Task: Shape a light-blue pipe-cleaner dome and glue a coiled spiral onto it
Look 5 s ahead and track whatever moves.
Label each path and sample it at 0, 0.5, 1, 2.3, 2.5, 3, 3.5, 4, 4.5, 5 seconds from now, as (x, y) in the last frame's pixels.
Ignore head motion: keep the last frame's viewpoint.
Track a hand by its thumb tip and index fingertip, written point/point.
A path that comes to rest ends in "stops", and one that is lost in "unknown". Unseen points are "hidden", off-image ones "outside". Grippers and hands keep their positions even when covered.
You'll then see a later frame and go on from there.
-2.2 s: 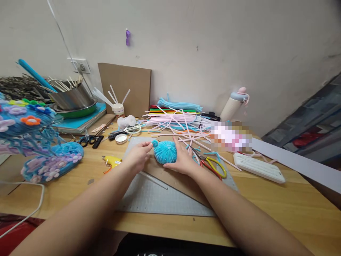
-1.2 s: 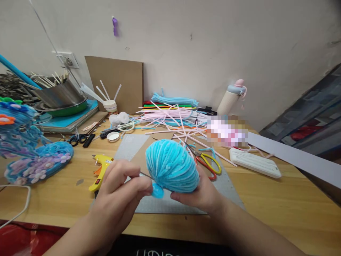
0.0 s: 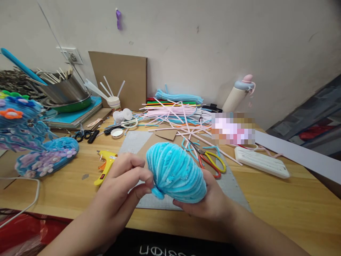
light-blue pipe-cleaner dome: (176, 172) (170, 166) (170, 165) (171, 164) (173, 162) (176, 159) (176, 158) (172, 160) (169, 166) (169, 165)
small light-blue coiled spiral: (158, 193) (157, 175) (159, 168) (162, 162) (162, 160) (161, 162) (160, 163) (159, 164) (157, 178) (160, 174)
left hand: (144, 179)/(149, 189) (154, 169)/(152, 176) (158, 164)/(155, 170) (157, 160)/(157, 163) (159, 161)/(160, 162) (165, 169)/(166, 156) (167, 171)/(168, 156) (161, 164)/(153, 159) (161, 179)/(162, 148) (165, 174)/(163, 146)
right hand: (172, 206)/(172, 193) (169, 189)/(163, 167) (170, 178)/(164, 161) (173, 169)/(169, 158) (174, 167)/(170, 156) (176, 163)/(175, 155) (176, 163)/(175, 154) (172, 175)/(168, 158) (173, 193)/(165, 166) (180, 180)/(168, 163)

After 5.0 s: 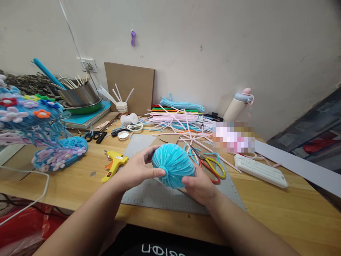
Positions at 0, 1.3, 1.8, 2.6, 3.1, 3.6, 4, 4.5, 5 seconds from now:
light-blue pipe-cleaner dome: (173, 165) (177, 155) (177, 156) (179, 160) (176, 156) (177, 156) (175, 156) (179, 154) (180, 155)
small light-blue coiled spiral: (164, 172) (172, 154) (171, 155) (174, 164) (174, 157) (174, 159) (173, 157) (174, 153) (174, 153)
left hand: (168, 172)/(167, 148) (175, 152)/(170, 138) (174, 152)/(171, 139) (176, 163)/(174, 139) (173, 152)/(174, 141) (177, 158)/(174, 145) (177, 156)/(172, 146) (174, 156)/(174, 148) (174, 156)/(174, 153)
right hand: (182, 178)/(172, 164) (182, 159)/(178, 150) (180, 163)/(177, 152) (194, 156)/(178, 150) (185, 160)/(179, 148) (181, 159)/(178, 150) (180, 159)/(178, 147) (180, 158)/(181, 145) (180, 158)/(182, 146)

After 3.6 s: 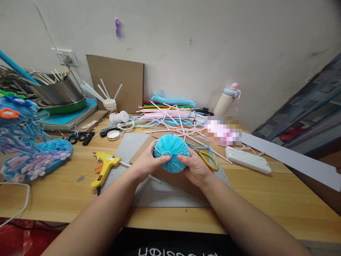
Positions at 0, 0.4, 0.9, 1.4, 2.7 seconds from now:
left hand: (172, 155)/(168, 142) (172, 153)/(166, 143) (169, 152)/(168, 145) (168, 153)/(168, 150) (168, 151)/(165, 148)

